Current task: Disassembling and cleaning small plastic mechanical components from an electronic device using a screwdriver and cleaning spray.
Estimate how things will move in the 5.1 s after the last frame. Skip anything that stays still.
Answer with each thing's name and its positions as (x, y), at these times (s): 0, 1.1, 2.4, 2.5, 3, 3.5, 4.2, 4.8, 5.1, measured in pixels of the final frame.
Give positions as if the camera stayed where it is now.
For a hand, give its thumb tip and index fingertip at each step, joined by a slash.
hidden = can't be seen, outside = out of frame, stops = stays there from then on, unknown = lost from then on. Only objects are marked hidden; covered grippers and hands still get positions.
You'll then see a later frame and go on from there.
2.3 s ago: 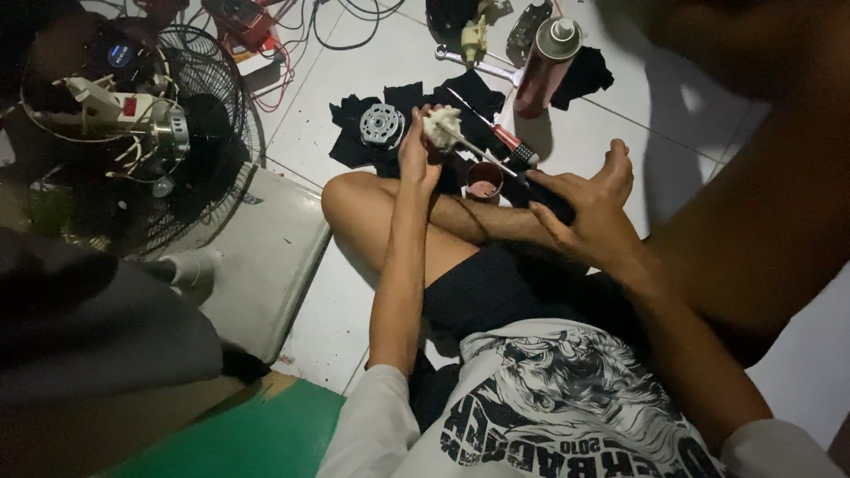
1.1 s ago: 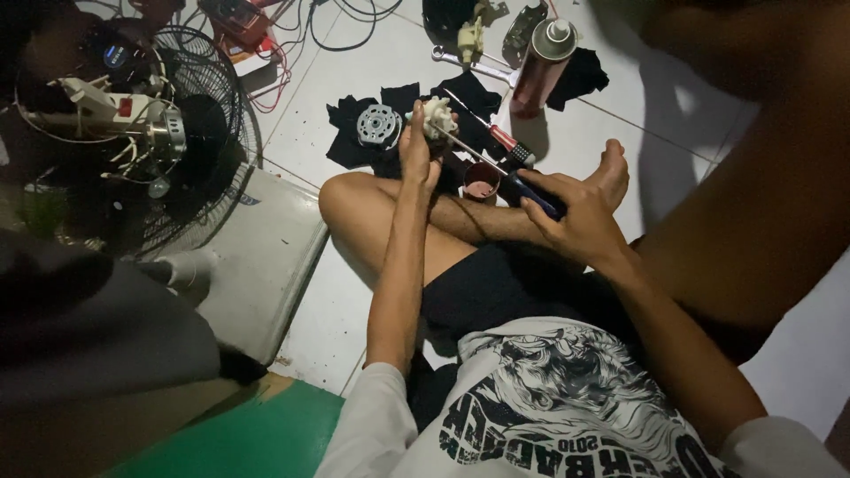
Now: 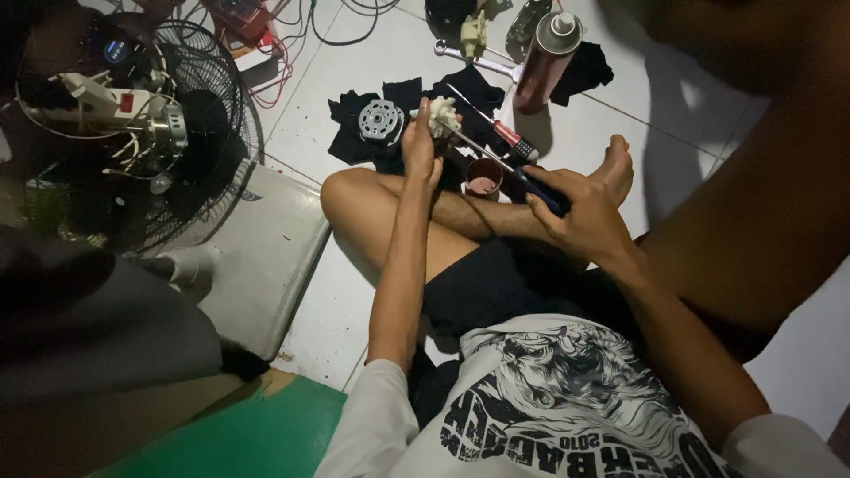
white plastic gearbox assembly: (442, 119) (444, 116) (440, 115) (439, 115) (423, 110) (439, 99) stops
dark blue handled screwdriver: (515, 174) (512, 171) (523, 153) (522, 148) (505, 124) (533, 97) stops
left hand: (421, 105)/(433, 107) (431, 94)/(441, 98) (422, 98)/(443, 102) (422, 97)/(440, 101) (404, 93)/(418, 95) (417, 85)/(437, 82) (422, 87)/(431, 76) (423, 89)/(432, 80) (423, 89)/(440, 87)
right hand: (534, 198)/(526, 170) (527, 197)/(529, 180) (545, 174)/(558, 143) (542, 181)/(554, 145) (533, 149)/(546, 93) (571, 99)/(578, 80) (560, 105)/(570, 86) stops

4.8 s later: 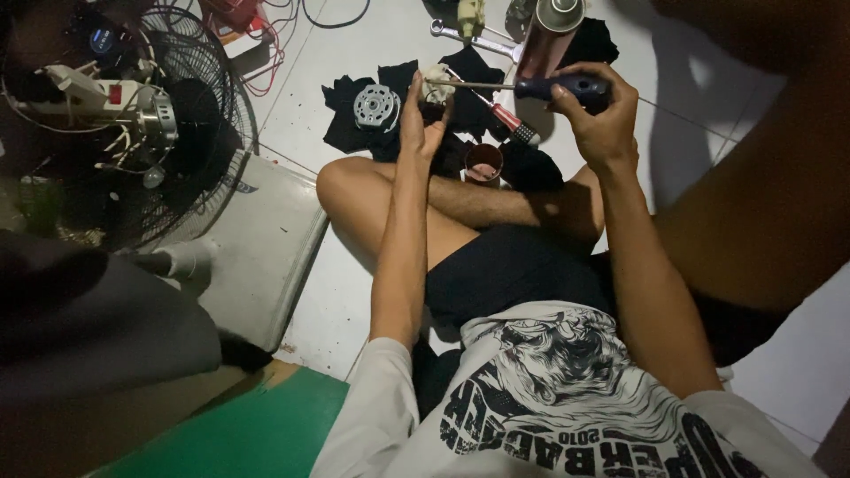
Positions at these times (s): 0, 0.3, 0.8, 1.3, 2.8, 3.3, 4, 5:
right hand: (554, 95)/(562, 75) (557, 95)/(564, 77) (552, 96)/(562, 78) (584, 69)/(568, 79) (580, 76)/(596, 49) (587, 81)/(591, 55) (615, 74)/(595, 76) (590, 87)/(589, 75)

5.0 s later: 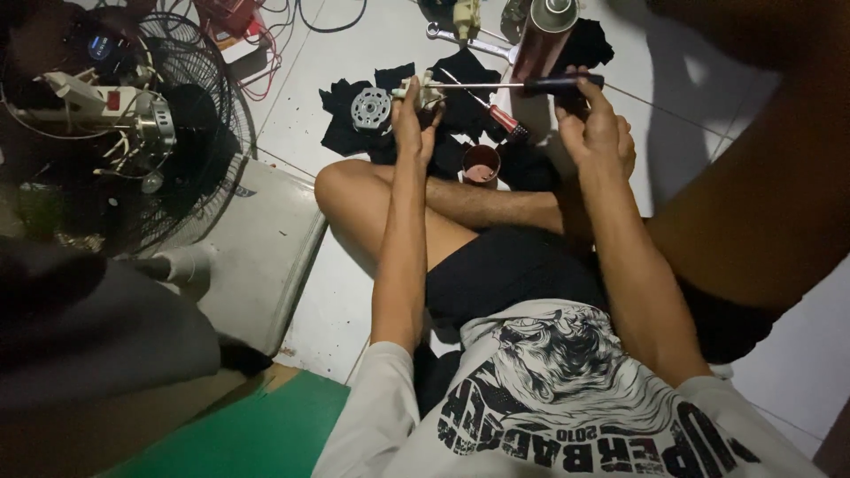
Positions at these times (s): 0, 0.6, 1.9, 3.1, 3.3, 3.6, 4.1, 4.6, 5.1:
left hand: (410, 82)/(416, 88) (413, 81)/(416, 84) (401, 78)/(407, 80) (410, 80)/(415, 65) (410, 79)/(418, 66) (413, 82)/(421, 70) (414, 78)/(420, 68) (399, 82)/(406, 68) (396, 86)/(404, 77)
right hand: (583, 86)/(582, 74) (592, 76)/(583, 83) (600, 77)/(592, 68) (602, 75)/(596, 64) (600, 76)/(595, 64) (602, 79)/(595, 66) (603, 72)/(602, 67) (573, 76)/(586, 63) (565, 81)/(580, 67)

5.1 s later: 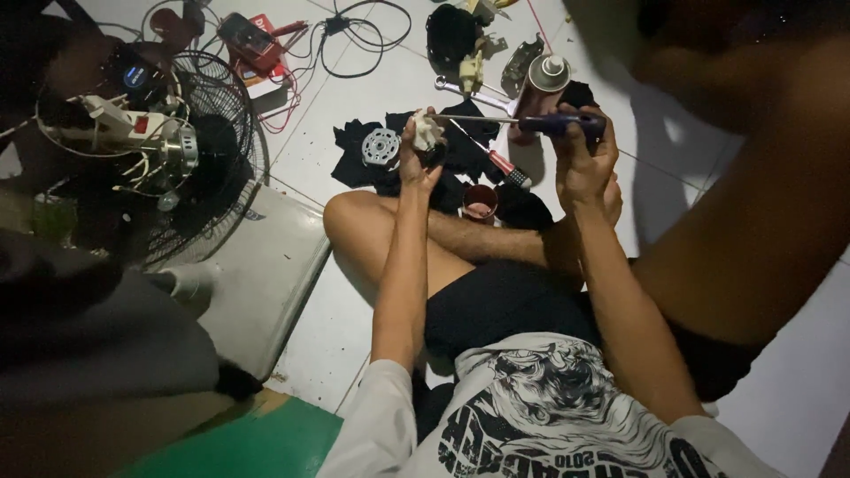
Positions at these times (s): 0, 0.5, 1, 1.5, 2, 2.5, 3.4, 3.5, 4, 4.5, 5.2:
white plastic gearbox assembly: (426, 134) (426, 137) (422, 137) (425, 139) (430, 142) (417, 139) (424, 141) (427, 142) (426, 151) (431, 153) (437, 154)
dark blue handled screwdriver: (521, 122) (515, 131) (503, 139) (511, 134) (516, 122) (510, 123) (515, 119) (517, 120) (514, 126) (518, 128) (525, 134)
left hand: (409, 117)/(417, 109) (409, 112)/(421, 110) (407, 111)/(419, 113) (412, 112)/(422, 118) (415, 120)/(424, 114) (400, 121)/(407, 109) (411, 115)/(424, 121) (415, 116)/(428, 123) (415, 124)/(427, 132) (420, 126)/(430, 135) (427, 129)/(436, 139)
right hand: (570, 123)/(583, 111) (546, 130)/(556, 119) (518, 162)/(548, 122) (539, 146)/(559, 119) (568, 113)/(569, 105) (548, 142)/(559, 107) (587, 96)/(571, 96) (588, 97)/(582, 90) (588, 101)/(573, 94) (573, 116)/(588, 96) (601, 112)/(595, 109)

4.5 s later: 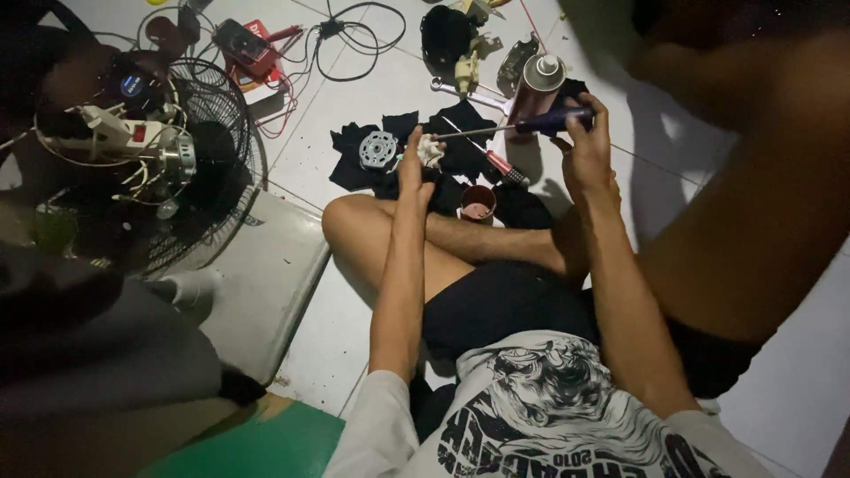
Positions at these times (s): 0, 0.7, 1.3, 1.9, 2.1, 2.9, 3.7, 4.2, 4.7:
right hand: (569, 113)/(585, 92) (598, 107)/(593, 104) (583, 109)/(580, 104) (572, 126)/(590, 112) (583, 109)/(586, 105) (574, 120)/(573, 125) (570, 128)/(577, 129) (571, 123)/(574, 125) (573, 121)/(576, 125)

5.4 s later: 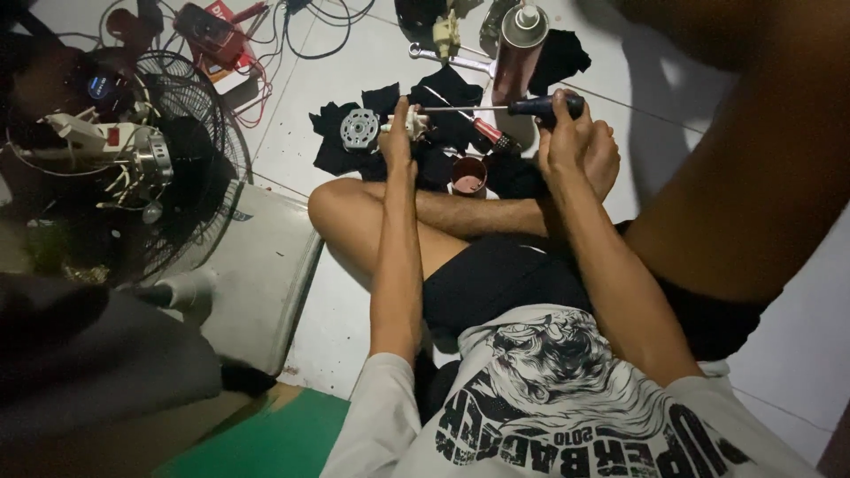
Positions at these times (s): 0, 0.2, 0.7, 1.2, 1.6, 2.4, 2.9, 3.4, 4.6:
white plastic gearbox assembly: (414, 125) (415, 123) (413, 122) (419, 131) (423, 132) (396, 116) (396, 112) (415, 104) (421, 99)
dark blue handled screwdriver: (506, 108) (505, 107) (522, 121) (466, 123) (460, 122) (462, 130) (480, 101) (557, 71) (540, 79)
left hand: (404, 99)/(412, 110) (406, 97)/(411, 111) (396, 100)/(401, 92) (396, 120)/(412, 108) (411, 122)/(422, 109) (377, 114)/(389, 93) (374, 108)/(383, 97) (396, 104)/(409, 102) (409, 111)/(422, 100)
right hand: (561, 91)/(566, 93) (557, 89)/(563, 91) (585, 85)/(585, 82) (457, 128)/(450, 112) (438, 121)/(444, 111) (450, 119)/(462, 111) (463, 113)/(468, 107) (603, 18)/(607, 1) (629, 34)/(624, 24)

